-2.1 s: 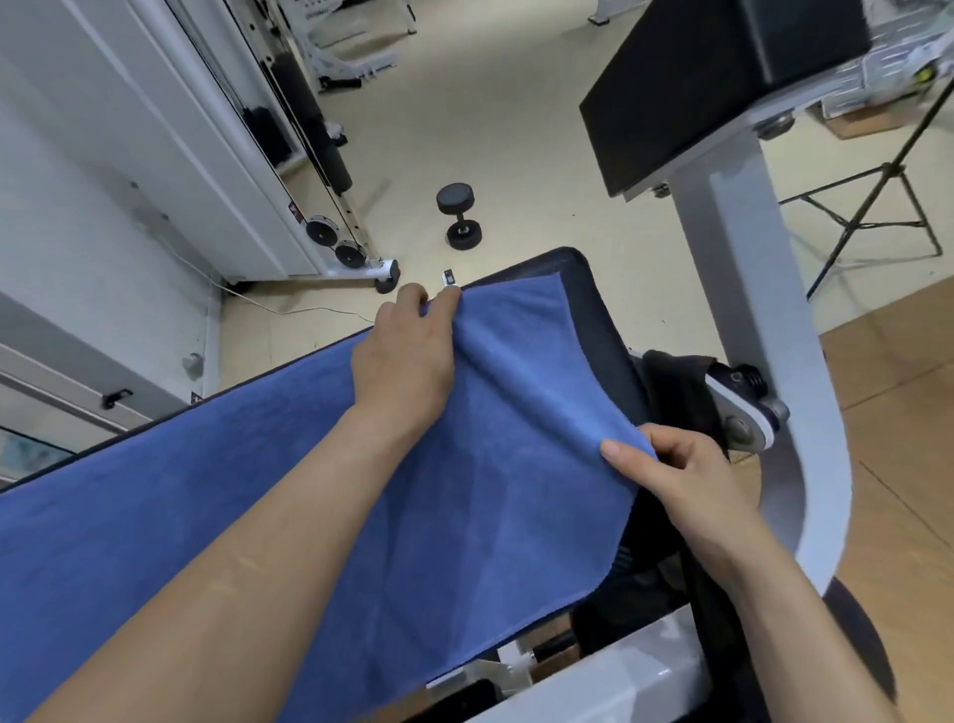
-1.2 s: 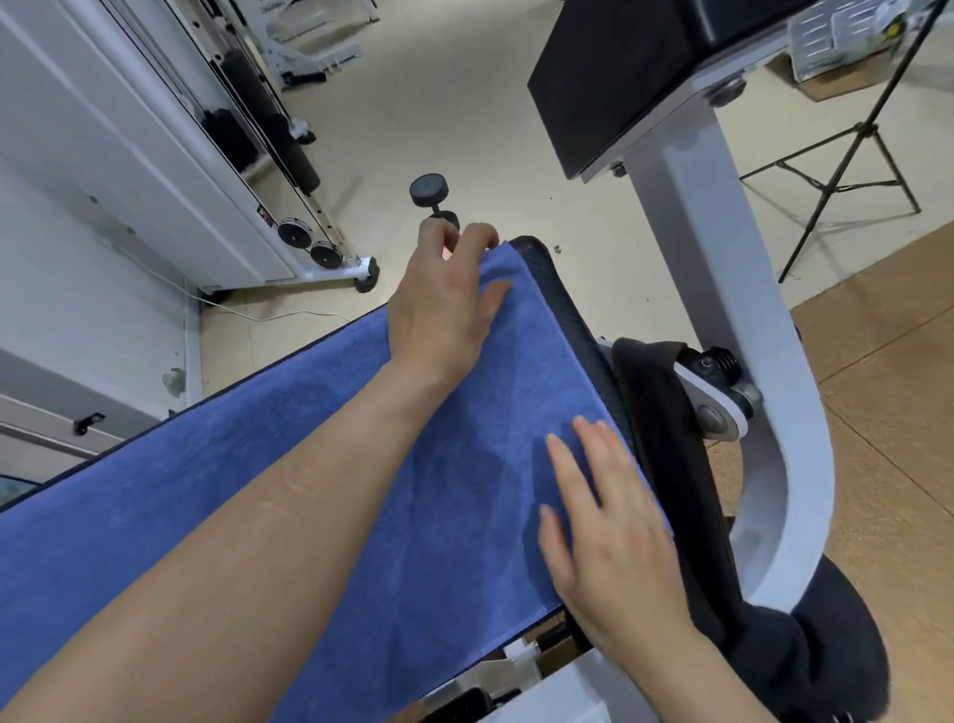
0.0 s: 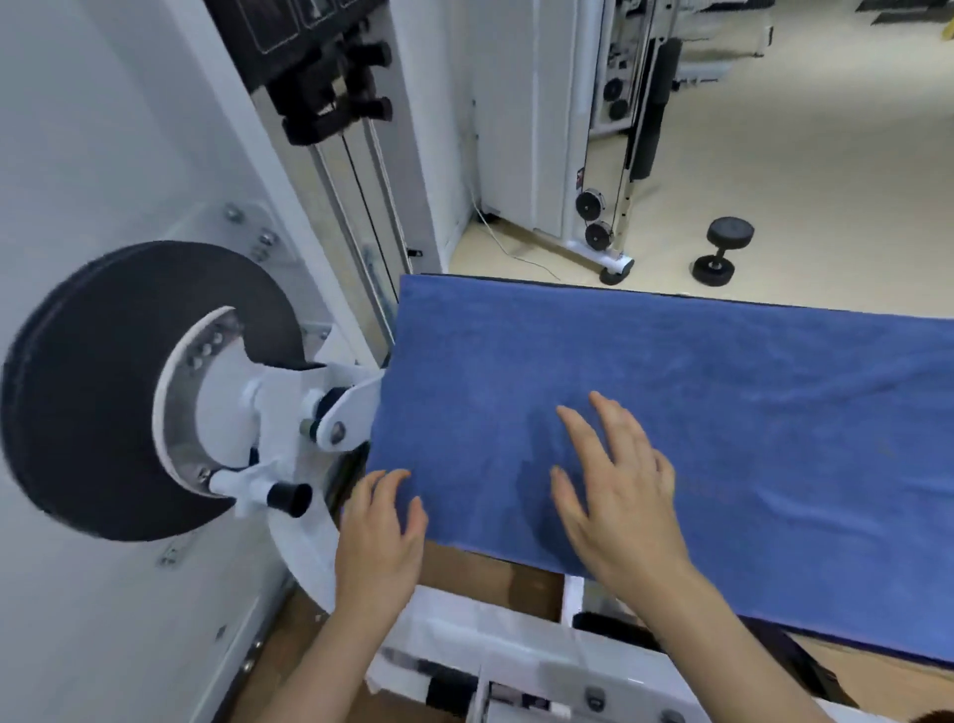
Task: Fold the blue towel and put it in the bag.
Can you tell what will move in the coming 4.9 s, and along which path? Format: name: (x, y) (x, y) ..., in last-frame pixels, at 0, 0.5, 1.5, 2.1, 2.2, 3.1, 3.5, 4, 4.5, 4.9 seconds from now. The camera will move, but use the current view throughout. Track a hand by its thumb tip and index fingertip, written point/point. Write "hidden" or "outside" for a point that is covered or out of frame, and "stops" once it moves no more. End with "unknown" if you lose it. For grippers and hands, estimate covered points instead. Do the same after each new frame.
blue towel: (701, 440) (626, 423) (683, 446) (763, 451) (790, 455) (763, 467) (765, 468) (786, 474) (794, 479) (788, 465)
left hand: (413, 499)/(406, 471) (377, 493)/(370, 494) (433, 319)/(402, 295) (567, 294)/(569, 252) (624, 281)/(633, 253) outside/(940, 326) outside outside outside (730, 340)/(688, 333)
right hand: (562, 467)/(565, 415) (408, 484)/(420, 437) (474, 444)/(475, 469) (666, 455)/(693, 523) (727, 467)/(755, 536) outside outside outside outside outside

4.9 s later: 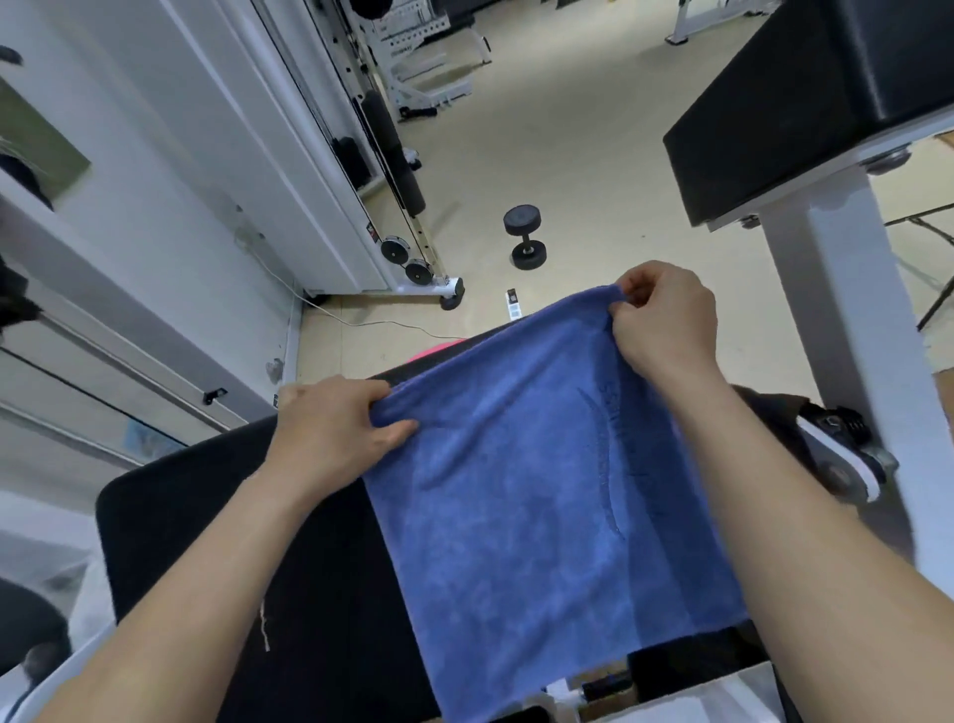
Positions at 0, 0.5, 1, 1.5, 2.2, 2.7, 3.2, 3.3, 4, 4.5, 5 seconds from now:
blue towel: (537, 492) (338, 530) outside (298, 695) (324, 550) (324, 550) (312, 561) (318, 557) (307, 553) (304, 567) (283, 603)
left hand: (416, 411)/(376, 424) (91, 534)/(89, 528) outside (39, 575)/(16, 599) (173, 554)/(163, 536) outside/(179, 711) outside outside outside outside outside
right hand: (628, 301)/(614, 293) (459, 350)/(423, 340) outside (411, 461)/(403, 458) (437, 446)/(435, 424) (493, 628)/(510, 602) (497, 635)/(502, 655) (498, 630)/(505, 652) (427, 709)/(427, 645) (477, 656)/(450, 647) (448, 613)/(438, 618)

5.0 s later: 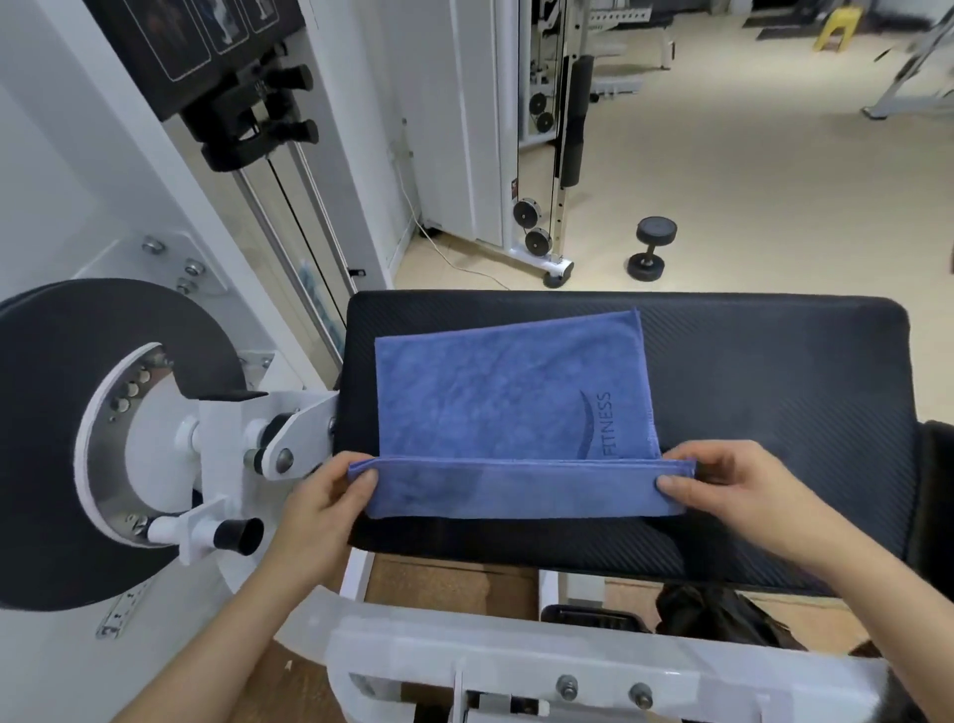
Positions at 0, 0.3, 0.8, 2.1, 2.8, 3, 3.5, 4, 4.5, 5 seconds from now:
blue towel: (514, 425) (515, 399) (509, 390) (500, 352) (482, 372) (482, 374) (481, 374) (472, 453) (473, 405) (476, 398)
left hand: (375, 468)/(394, 470) (377, 356)/(393, 364) (381, 338)/(383, 376) (432, 419)/(430, 406) (426, 434)/(424, 429) (424, 443)/(430, 428) (478, 512)/(481, 447) (461, 557)/(486, 534) (466, 364)/(456, 378) (450, 352)/(448, 352)
right hand: (658, 482)/(649, 483) (636, 331)/(625, 345) (625, 311)/(630, 330) (544, 196)/(519, 173) (523, 424)/(528, 450) (529, 431)/(541, 446) (512, 455)/(518, 461) (515, 465)/(504, 433) (489, 407)/(496, 359) (519, 342)/(509, 344)

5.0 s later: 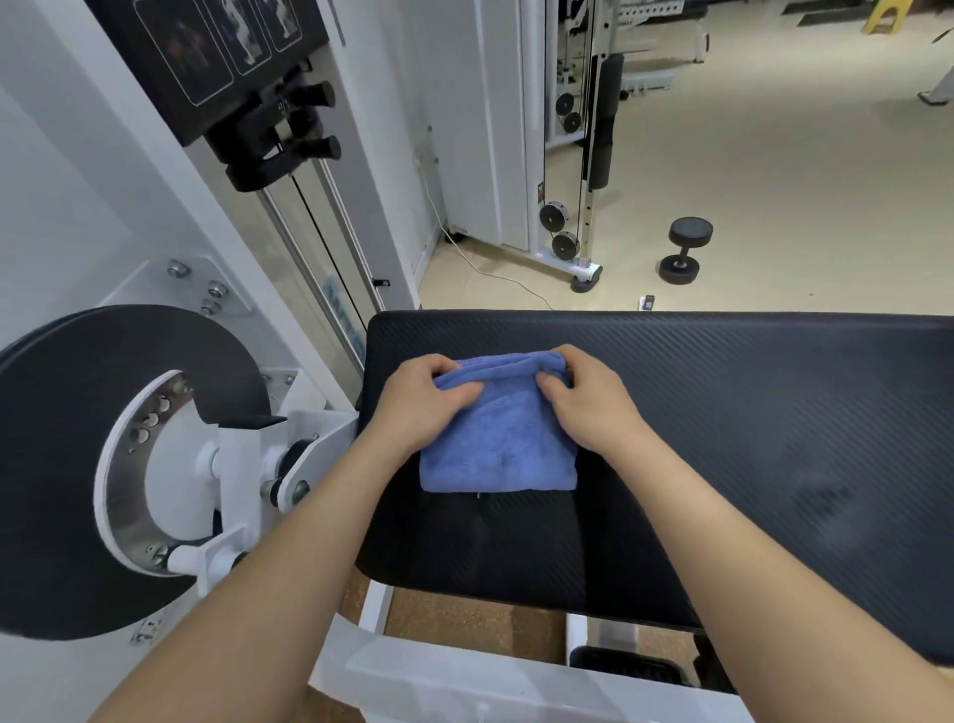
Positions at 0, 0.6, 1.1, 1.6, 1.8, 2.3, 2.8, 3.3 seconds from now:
blue towel: (499, 428) (498, 422) (501, 443) (530, 366) (532, 447) (531, 473) (544, 466) (547, 447)
left hand: (472, 380)/(470, 380) (455, 364)/(452, 361) (470, 393)/(463, 381) (484, 401)/(473, 379) (489, 504)/(497, 489) (521, 524)/(545, 488) (525, 481)/(519, 486) (538, 456)/(514, 450)
right hand: (546, 370)/(535, 372) (542, 362)/(549, 361) (537, 393)/(544, 371) (606, 373)/(574, 351) (611, 498)/(587, 491) (579, 469)/(575, 456) (559, 552)/(571, 492) (568, 492)/(571, 458)

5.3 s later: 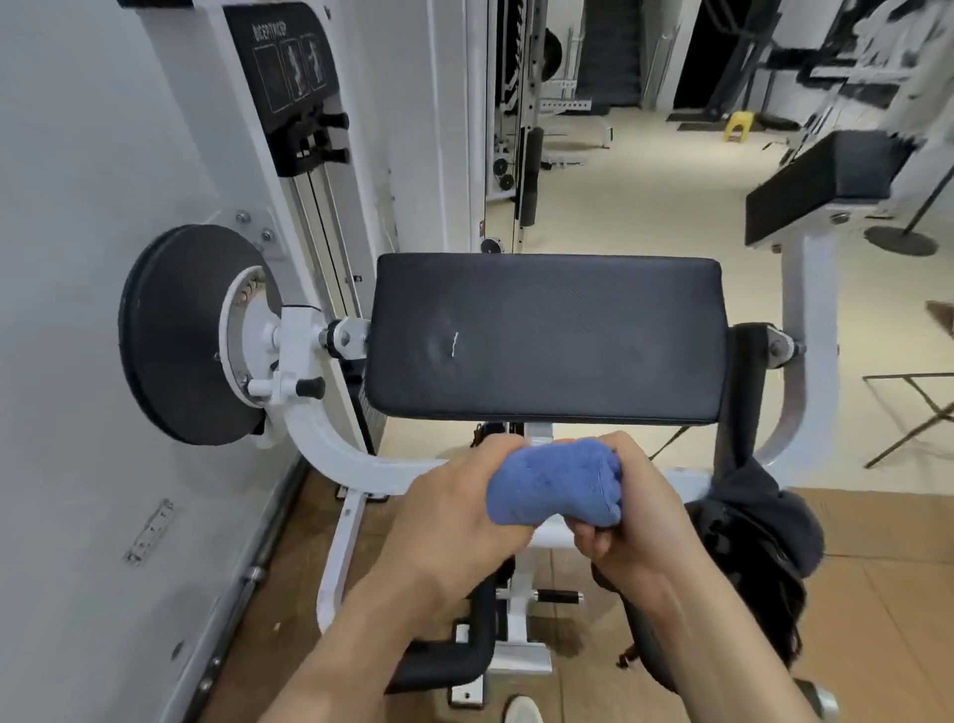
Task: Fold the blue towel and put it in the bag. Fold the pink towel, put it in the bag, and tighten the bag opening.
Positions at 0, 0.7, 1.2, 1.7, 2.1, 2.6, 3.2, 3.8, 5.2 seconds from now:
blue towel: (555, 483) outside (869, 627) (777, 596) (795, 549) (799, 602) (750, 579) (757, 609) hidden
black bag: (745, 559) (745, 559) (751, 559) (746, 561) (761, 610) (771, 583) (753, 582) (730, 589) (715, 563)
left hand: (548, 506)/(540, 455) (895, 635)/(843, 603) (754, 584)/(760, 574) (711, 570)/(719, 538) (761, 535)/(756, 504) (776, 527)/(774, 491) (752, 522)/(755, 494) (760, 524)/(771, 494) (728, 528)/(736, 514)
right hand: (582, 430)/(568, 458) outside (922, 662)/(918, 652) (832, 602)/(781, 562) (824, 564)/(821, 528) (821, 614)/(806, 608) (759, 602)/(742, 556) (821, 641)/(778, 610) (938, 576)/outside

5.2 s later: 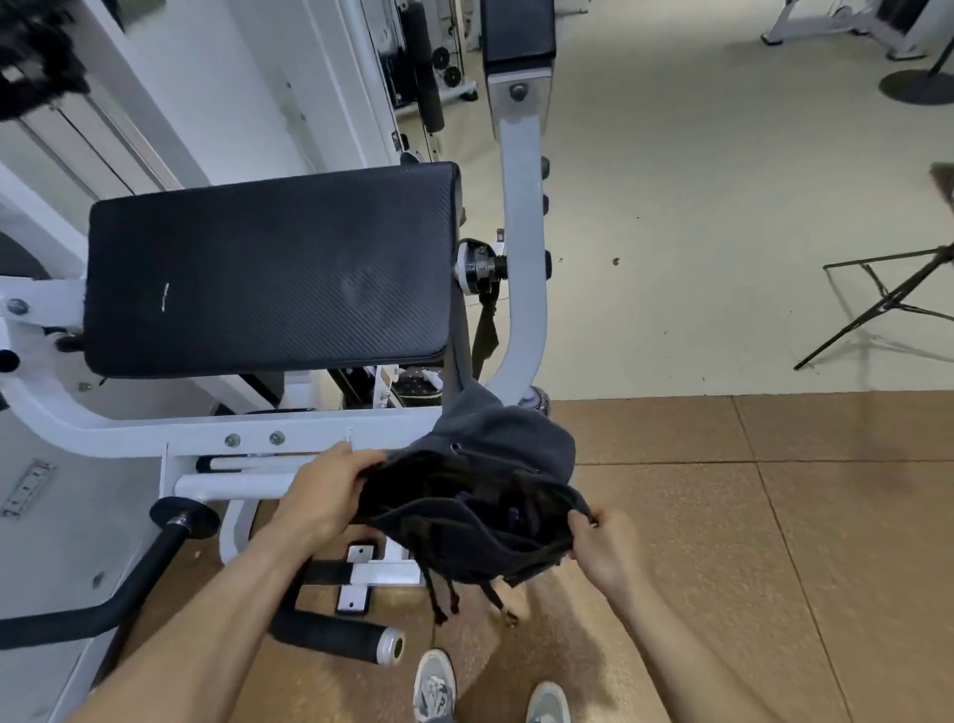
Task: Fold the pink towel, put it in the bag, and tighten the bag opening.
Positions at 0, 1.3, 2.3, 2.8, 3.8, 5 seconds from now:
black bag: (477, 492) hidden (445, 338) stops
pink towel: hidden (360, 257) (360, 257) (378, 178) (267, 90) (228, 295)
left hand: (363, 474)/(389, 456) (592, 194)/(612, 180) (427, 219)/(413, 218) (385, 152)/(399, 151) (209, 48)/(214, 46) (196, 292)/(215, 289)
right hand: (577, 509)/(572, 548) (639, 112)/(624, 110) (488, 124)/(481, 140) (404, 151)/(385, 148) (235, 24)/(238, 17) (56, 215)/(83, 203)

